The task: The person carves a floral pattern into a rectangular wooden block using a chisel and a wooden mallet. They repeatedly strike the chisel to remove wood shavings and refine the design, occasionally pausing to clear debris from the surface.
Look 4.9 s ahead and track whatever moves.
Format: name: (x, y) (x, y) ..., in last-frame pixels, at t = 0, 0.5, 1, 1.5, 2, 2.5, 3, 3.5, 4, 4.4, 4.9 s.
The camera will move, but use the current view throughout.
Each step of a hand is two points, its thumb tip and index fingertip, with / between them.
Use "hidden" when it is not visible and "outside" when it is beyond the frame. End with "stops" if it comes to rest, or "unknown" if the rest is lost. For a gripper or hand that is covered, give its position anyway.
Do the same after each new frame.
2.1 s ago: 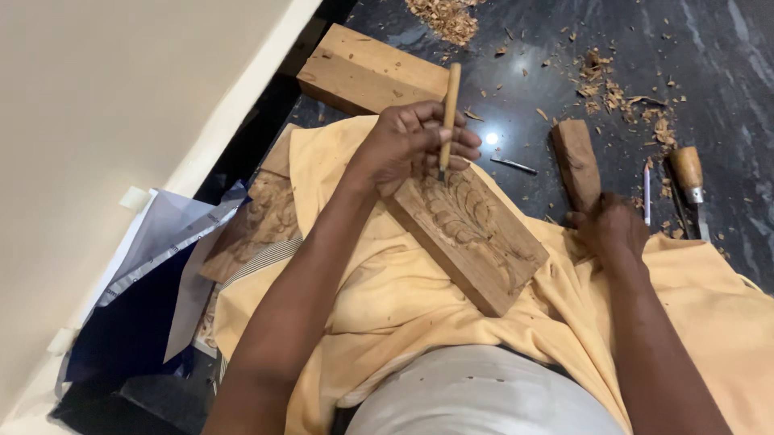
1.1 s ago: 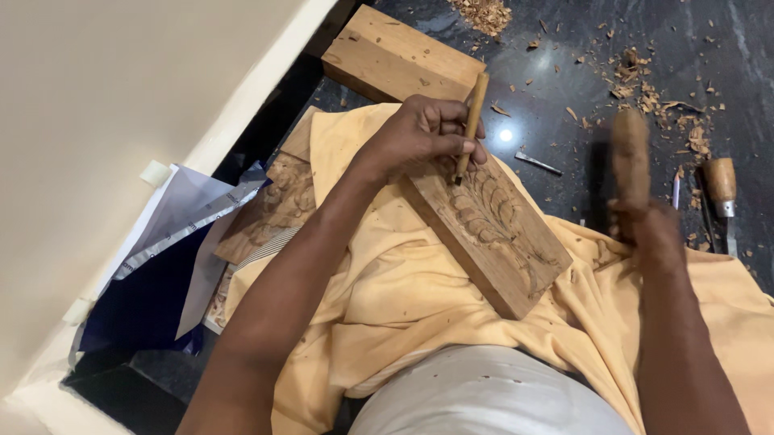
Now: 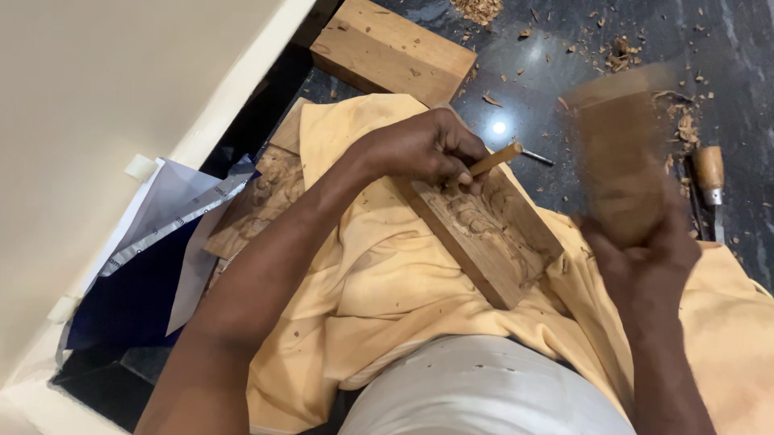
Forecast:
thin wooden-handled chisel: (483, 166) (475, 143) (478, 137) (476, 147) (470, 156) (396, 160) (418, 180) (407, 176) (397, 173) (411, 172) (408, 163)
wooden block mallet: (622, 163) (589, 173) (630, 182) (640, 173) (566, 157) (616, 204) (662, 174) (464, 160) (616, 103) (645, 105) (447, 174)
left hand: (470, 185)/(482, 185) (465, 160)/(469, 164) (465, 162)/(484, 153) (457, 170)/(476, 165) (456, 177)/(473, 177) (406, 163)/(411, 155) (431, 183)/(435, 175) (420, 196)/(425, 182) (408, 168)/(411, 160) (423, 176)/(429, 165) (415, 194)/(415, 188)
right hand: (581, 221)/(650, 176) (559, 233)/(620, 169) (584, 240)/(645, 192) (584, 234)/(644, 192) (561, 224)/(616, 147) (578, 262)/(630, 214) (590, 242)/(655, 212) (525, 179)/(515, 118) (563, 190)/(676, 97) (586, 190)/(729, 90) (510, 193)/(499, 135)

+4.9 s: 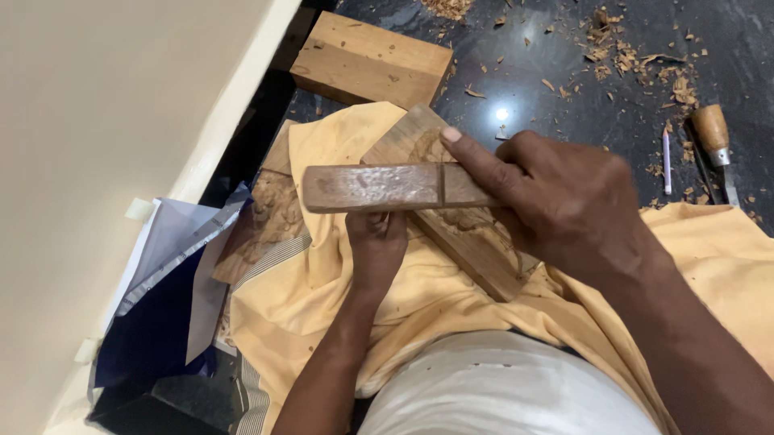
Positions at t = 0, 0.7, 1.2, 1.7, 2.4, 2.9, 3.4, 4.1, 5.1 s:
thin wooden-handled chisel: (385, 176) (379, 164) (390, 151) (387, 154) (380, 164) (374, 160) (368, 156) (421, 201) (363, 153)
wooden block mallet: (414, 187) (574, 82) (423, 117) (392, 51) (477, 57) (399, 161) (531, 96) (485, 149) (570, 138)
left hand: (402, 203)/(400, 197) (391, 168)/(396, 156) (402, 163)/(408, 151) (400, 167)/(401, 163) (393, 171)/(392, 160) (414, 191)/(416, 176) (386, 156)/(381, 146) (423, 203)/(419, 189) (392, 159)/(392, 147)
right hand: (481, 196)/(454, 144) (552, 169)/(657, 59) (499, 148)/(468, 84) (454, 100)/(438, 29) (495, 137)/(533, 15) (478, 169)/(432, 119) (523, 181)/(587, 81) (532, 194)/(590, 96) (555, 209)/(627, 131)

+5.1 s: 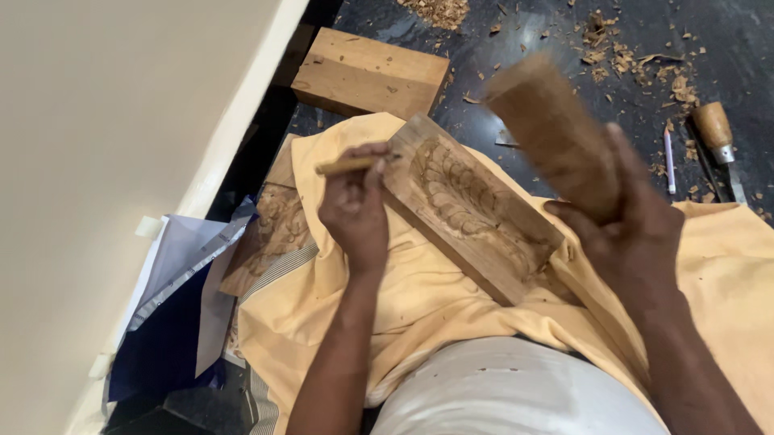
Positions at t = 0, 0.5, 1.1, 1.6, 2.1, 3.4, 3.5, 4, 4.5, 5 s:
thin wooden-handled chisel: (358, 163) (415, 167) (454, 159) (410, 108) (436, 144) (423, 118) (431, 121) (452, 140) (462, 148) (460, 149)
wooden block mallet: (560, 139) (622, 147) (608, 115) (591, 127) (613, 130) (583, 172) (583, 174) (616, 138) (580, 95) (563, 118)
left hand: (387, 168)/(385, 156) (417, 177)/(428, 164) (444, 175)/(450, 162) (409, 134)/(413, 123) (433, 166)/(443, 153) (428, 137)/(432, 114) (436, 139)/(442, 118) (448, 159)/(455, 133) (452, 165)/(459, 139) (449, 165)/(458, 150)
right hand: (550, 209)/(615, 130) (581, 221)/(642, 159) (561, 204)/(647, 133) (569, 202)/(640, 124) (579, 210)/(660, 130) (565, 236)/(621, 173) (566, 239)/(622, 176) (582, 216)/(644, 145) (543, 181)/(608, 99) (548, 197)/(609, 110)

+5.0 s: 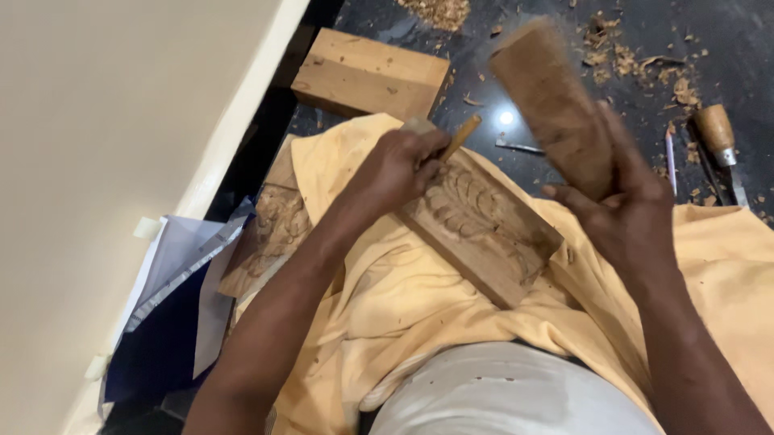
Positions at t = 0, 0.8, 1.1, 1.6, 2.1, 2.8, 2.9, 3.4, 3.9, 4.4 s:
thin wooden-handled chisel: (453, 145) (442, 126) (449, 136) (455, 146) (430, 101) (447, 141) (451, 148) (457, 151) (413, 116) (426, 138)
wooden block mallet: (555, 111) (593, 113) (586, 91) (559, 96) (586, 130) (588, 104) (568, 104) (549, 115) (586, 169) (606, 157)
left hand: (442, 162)/(451, 146) (441, 152)/(451, 134) (443, 159)/(453, 139) (441, 161)/(457, 144) (427, 128)/(434, 117) (439, 164)/(444, 140) (439, 168)/(446, 144) (438, 170)/(453, 148) (416, 136)/(428, 125) (423, 154)/(440, 141)
right hand: (543, 192)/(601, 102) (569, 196)/(637, 112) (554, 177)/(631, 92) (542, 180)/(609, 83) (567, 204)/(631, 124) (562, 190)/(636, 105) (543, 189)/(617, 106) (538, 196)/(597, 108) (568, 233)/(620, 169) (577, 225)/(642, 158)

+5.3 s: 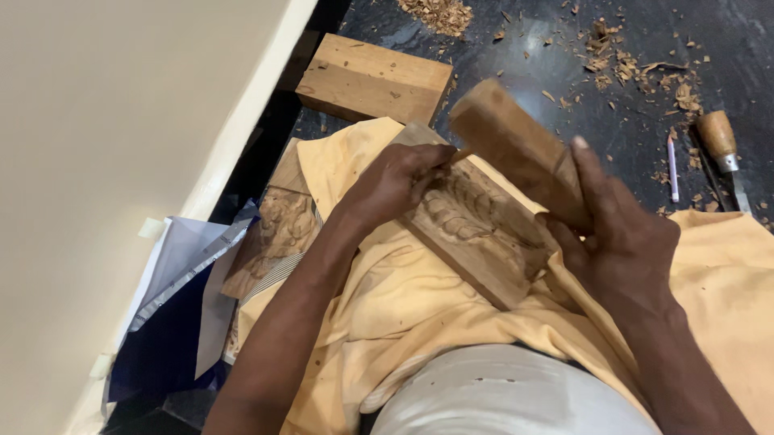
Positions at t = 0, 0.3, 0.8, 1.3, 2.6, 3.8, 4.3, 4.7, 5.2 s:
thin wooden-handled chisel: (452, 158) (396, 103) (440, 141) (462, 158) (426, 148) (446, 163) (429, 150) (457, 170) (462, 172)
wooden block mallet: (526, 155) (605, 159) (638, 131) (537, 145) (618, 204) (563, 138) (613, 135) (562, 130) (594, 115)
left hand: (434, 171)/(456, 152) (392, 124)/(400, 100) (436, 164)/(445, 144) (438, 173)/(456, 150) (435, 170)/(435, 152) (440, 183)/(446, 156) (435, 172)/(440, 152) (450, 192)/(461, 165) (453, 197)/(463, 171)
right hand: (539, 223)/(578, 146) (583, 226)/(659, 157) (598, 213)/(703, 142) (531, 220)/(598, 138) (589, 264)/(620, 222) (554, 215)/(606, 133) (580, 213)/(642, 140) (558, 211)/(606, 125) (564, 199)/(622, 116)

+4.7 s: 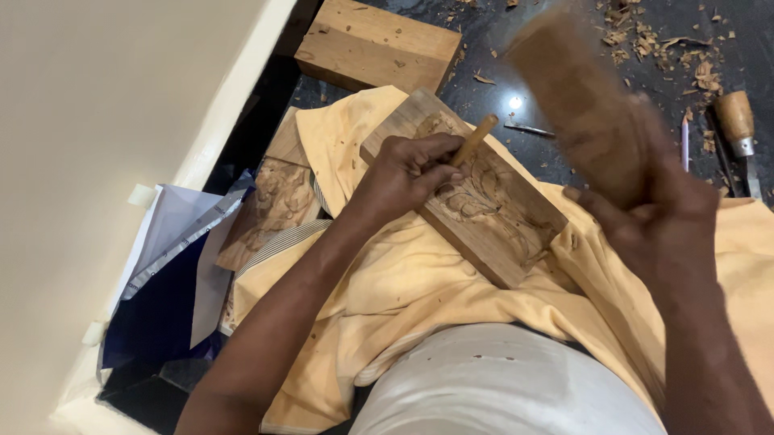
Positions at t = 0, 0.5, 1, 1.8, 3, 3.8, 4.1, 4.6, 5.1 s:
thin wooden-handled chisel: (466, 150) (471, 152) (432, 126) (456, 142) (463, 141) (396, 117) (421, 124) (433, 135) (441, 138)
wooden block mallet: (580, 109) (618, 92) (645, 105) (596, 70) (585, 87) (612, 178) (622, 182) (617, 184) (614, 184)
left hand: (457, 173)/(469, 145) (460, 179)/(471, 151) (435, 147)/(446, 130) (448, 166)/(460, 138) (455, 166)/(470, 147) (417, 131)/(417, 119) (434, 142)/(437, 126) (441, 157)/(449, 148) (442, 162)/(460, 148)
right hand: (570, 196)/(630, 104) (578, 184)/(649, 93) (596, 198)/(667, 122) (554, 166)/(620, 74) (563, 183)/(643, 76) (584, 246)/(631, 189) (589, 249)/(636, 192) stops

